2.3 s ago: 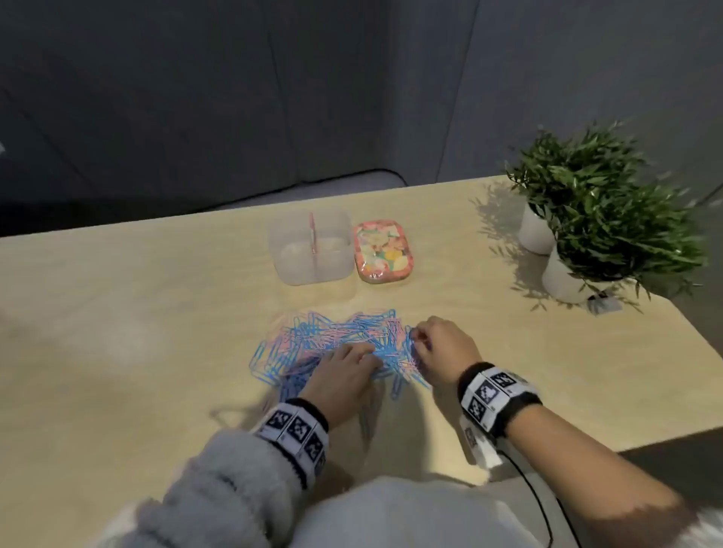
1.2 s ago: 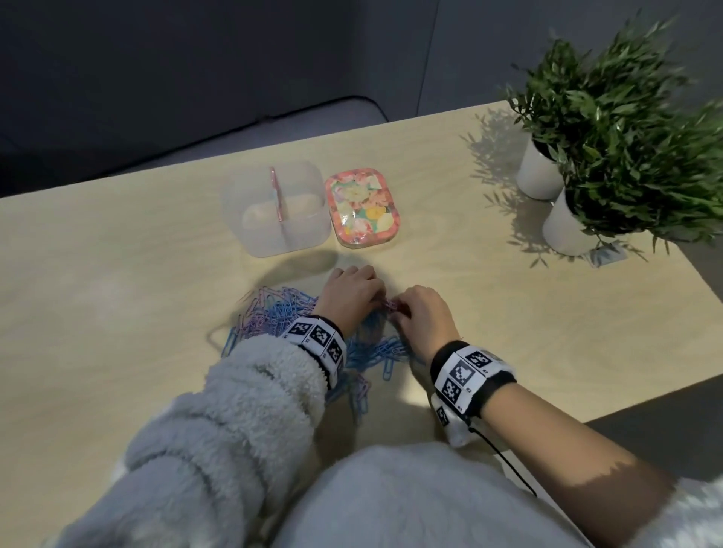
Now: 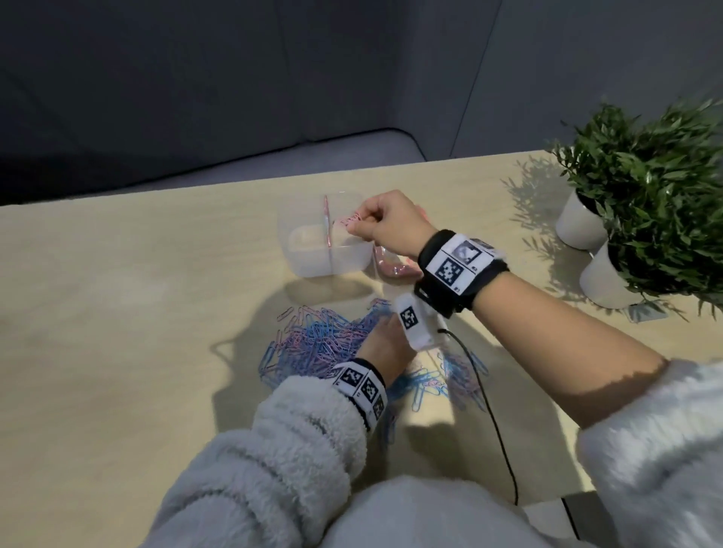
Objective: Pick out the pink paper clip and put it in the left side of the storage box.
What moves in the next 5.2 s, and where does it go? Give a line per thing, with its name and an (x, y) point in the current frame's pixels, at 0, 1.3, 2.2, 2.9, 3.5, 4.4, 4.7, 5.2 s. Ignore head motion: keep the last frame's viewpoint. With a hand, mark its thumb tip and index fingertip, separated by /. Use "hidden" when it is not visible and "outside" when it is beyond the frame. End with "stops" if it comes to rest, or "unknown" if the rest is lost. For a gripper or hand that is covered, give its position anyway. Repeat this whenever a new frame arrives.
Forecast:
pink paper clips: (350, 220) (300, 241) (300, 241) (300, 241) (300, 241) (300, 241) (300, 241) hidden
pink paper clips: hidden hidden (476, 366) (472, 358) (475, 356) (477, 352) (450, 347) (293, 233)
left hand: (414, 350)/(415, 328) (409, 381)/(411, 380) (411, 343)/(415, 341) (428, 336)/(435, 330) (453, 342)/(439, 338) (417, 375)/(419, 369) (392, 330)/(387, 342) (314, 316)/(312, 331)
right hand: (350, 227)/(355, 232) (477, 390)/(477, 389) (475, 352)/(485, 359) (481, 360)/(478, 361) (479, 347)/(491, 367) (458, 358)/(468, 365) (450, 352)/(453, 355) (298, 224)/(297, 226)

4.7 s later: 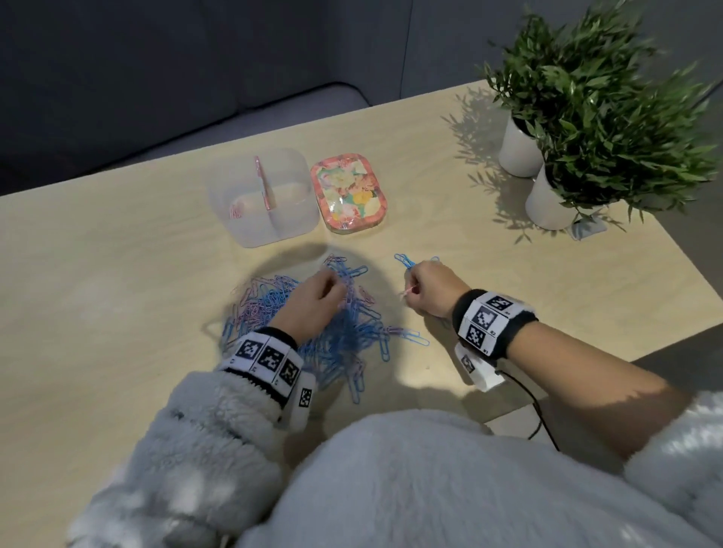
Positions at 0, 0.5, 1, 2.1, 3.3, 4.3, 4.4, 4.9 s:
pink paper clips: (408, 292) (225, 201) hidden hidden hidden hidden hidden hidden
left hand: (345, 285)/(342, 296) (263, 283)/(262, 298) (225, 177)/(229, 185) (347, 302)/(350, 299) (303, 256)/(310, 255) (318, 242)/(324, 248) (338, 238)/(330, 253) (322, 254)/(317, 260)
right hand: (408, 297)/(411, 299) (229, 190)/(229, 193) (245, 169)/(222, 140) (386, 279)/(376, 280) (338, 267)/(350, 264) (396, 267)/(393, 263) (377, 279)/(377, 283) (333, 300)/(328, 287)

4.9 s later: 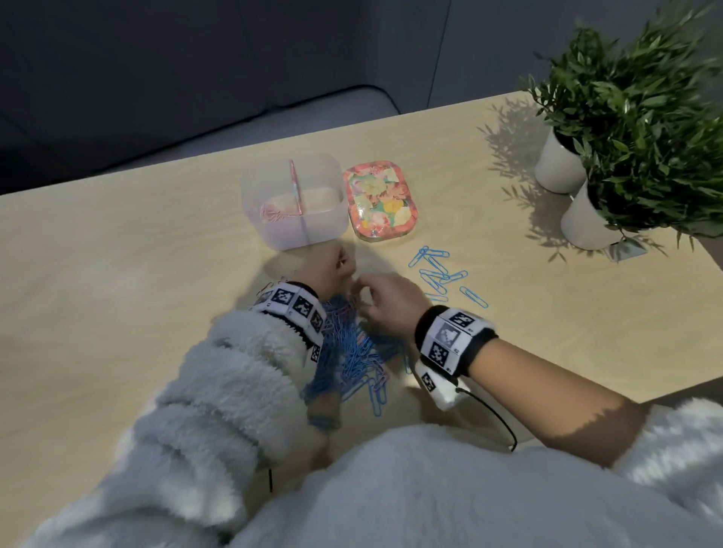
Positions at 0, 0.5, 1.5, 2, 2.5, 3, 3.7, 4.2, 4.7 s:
left hand: (351, 261)/(345, 267) (341, 289)/(326, 301) (258, 189)/(261, 192) (248, 244)/(262, 238) (307, 354)/(306, 340) (277, 315)/(267, 282) (266, 307)/(266, 304) (269, 315)/(268, 309) (269, 314)/(268, 309)
right hand: (359, 309)/(355, 295) (393, 284)/(396, 288) (377, 250)/(380, 257) (274, 188)/(258, 171) (331, 310)/(322, 309) (279, 295)/(293, 288) (280, 280)/(279, 285) (276, 191)/(273, 196) (287, 323)/(282, 322)

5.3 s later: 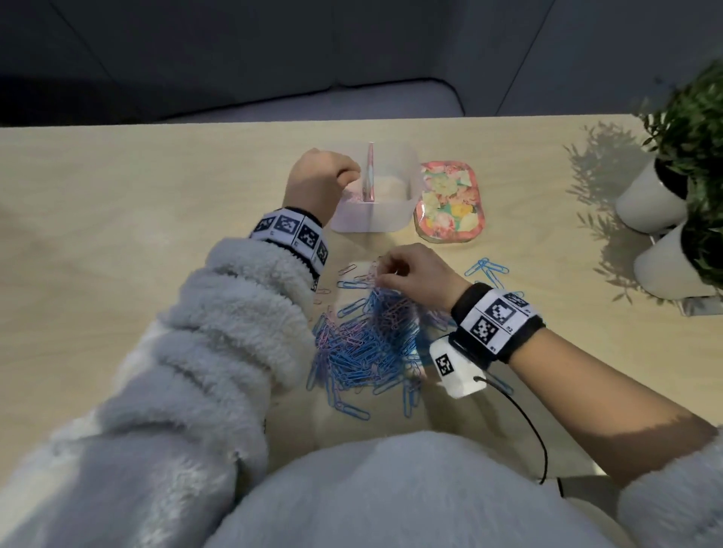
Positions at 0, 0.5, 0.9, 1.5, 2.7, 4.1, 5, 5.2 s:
pink paper clip: hidden (309, 301) (292, 319) hidden hidden hidden hidden hidden
blue paper clip: hidden hidden (289, 312) (271, 309) hidden hidden (268, 308) (268, 308)
left hand: (353, 172)/(353, 185) (299, 298)/(294, 300) (284, 317)/(280, 318) (277, 324)/(279, 321) (301, 296)/(295, 294) (352, 179)/(350, 175) (378, 300)/(364, 300) (351, 307)/(353, 302)
right hand: (375, 280)/(380, 280) (367, 174)/(365, 170) (323, 239)/(311, 242) (343, 345)/(345, 343) (345, 274)/(348, 272) (387, 264)/(394, 266) (368, 233)/(356, 240) (407, 315)/(403, 302)

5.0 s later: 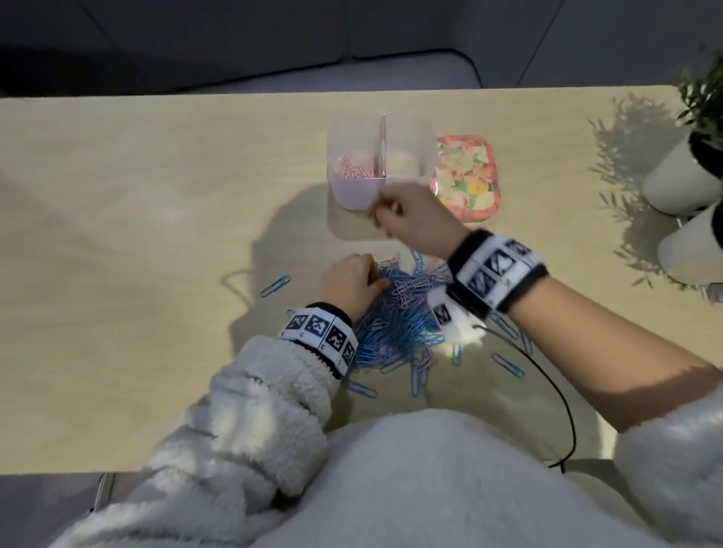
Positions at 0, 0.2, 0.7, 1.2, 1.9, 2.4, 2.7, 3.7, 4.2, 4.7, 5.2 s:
pink paper clips: hidden hidden (467, 256) (494, 259) (482, 269) (473, 277) (475, 272) (483, 257) (492, 270) (501, 282) (454, 273)
left hand: (387, 280)/(373, 280) (360, 286)/(362, 281) (399, 308)/(403, 302) (411, 282)/(418, 272) (377, 239)/(387, 242) (412, 272)/(408, 268) (408, 256)/(413, 255) (460, 285)/(446, 280) (419, 256)/(431, 255) (435, 273)/(429, 268) (449, 290)/(439, 279)
right hand: (379, 210)/(367, 217) (417, 296)/(413, 282) (470, 263)/(464, 260) (497, 265)/(497, 257) (455, 287)/(473, 286) (474, 280)/(469, 277) (464, 293)/(468, 295) (479, 264)/(485, 278) (462, 302)/(467, 299) (498, 275)/(484, 266) (459, 275)/(463, 276)

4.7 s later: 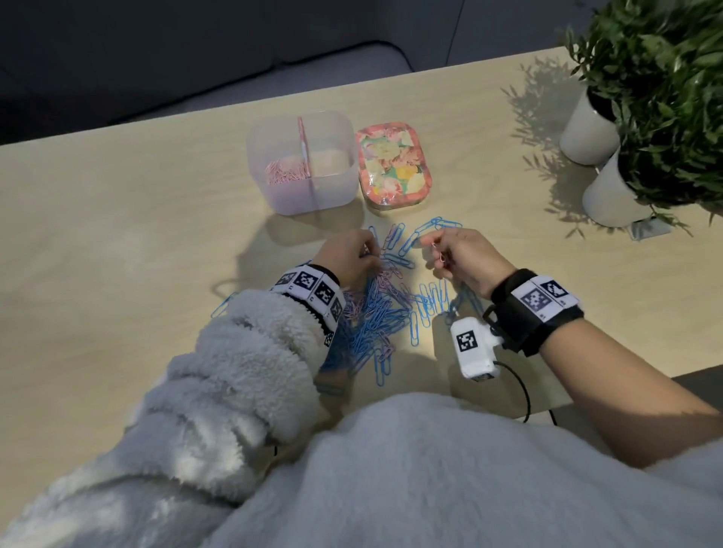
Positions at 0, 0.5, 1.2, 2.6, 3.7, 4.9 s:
pink paper clips: (443, 259) (400, 258) hidden hidden hidden hidden
left hand: (380, 262)/(374, 258) (397, 276)/(386, 267) (356, 226)/(348, 234) (317, 256)/(310, 251) (371, 270)/(357, 272) (376, 267)/(372, 262)
right hand: (440, 252)/(424, 247) (405, 260)/(409, 260) (391, 245)/(392, 243) (336, 267)/(336, 265) (380, 235)/(387, 245) (399, 271)/(402, 274)

